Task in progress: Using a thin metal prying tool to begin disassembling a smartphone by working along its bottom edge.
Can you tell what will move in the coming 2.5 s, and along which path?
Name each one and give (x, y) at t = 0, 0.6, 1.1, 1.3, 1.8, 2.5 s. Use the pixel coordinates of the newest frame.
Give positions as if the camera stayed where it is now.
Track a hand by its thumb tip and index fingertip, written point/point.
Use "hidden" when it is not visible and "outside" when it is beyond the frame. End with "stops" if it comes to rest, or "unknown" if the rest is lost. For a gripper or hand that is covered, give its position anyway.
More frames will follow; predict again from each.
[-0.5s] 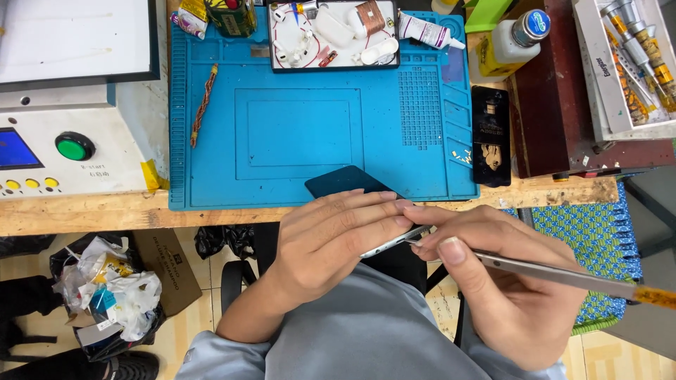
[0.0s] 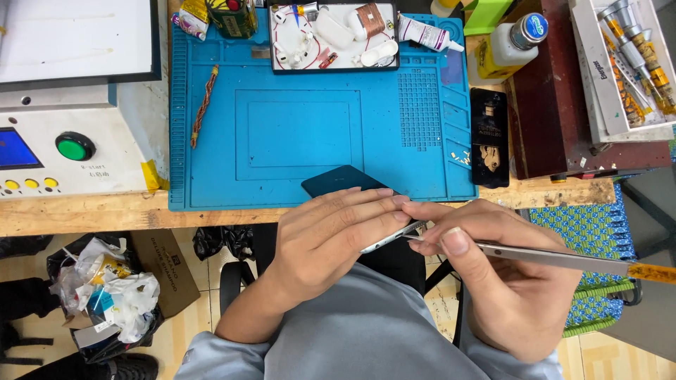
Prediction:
metal prying tool with orange taped end: (555, 259) (557, 255) (563, 247) (567, 280) (560, 261) (556, 268)
right hand: (449, 226)/(432, 242) (453, 224)/(436, 235) (461, 220)/(442, 235) (451, 233)/(432, 242) (455, 224)/(431, 242) (450, 224)/(434, 239)

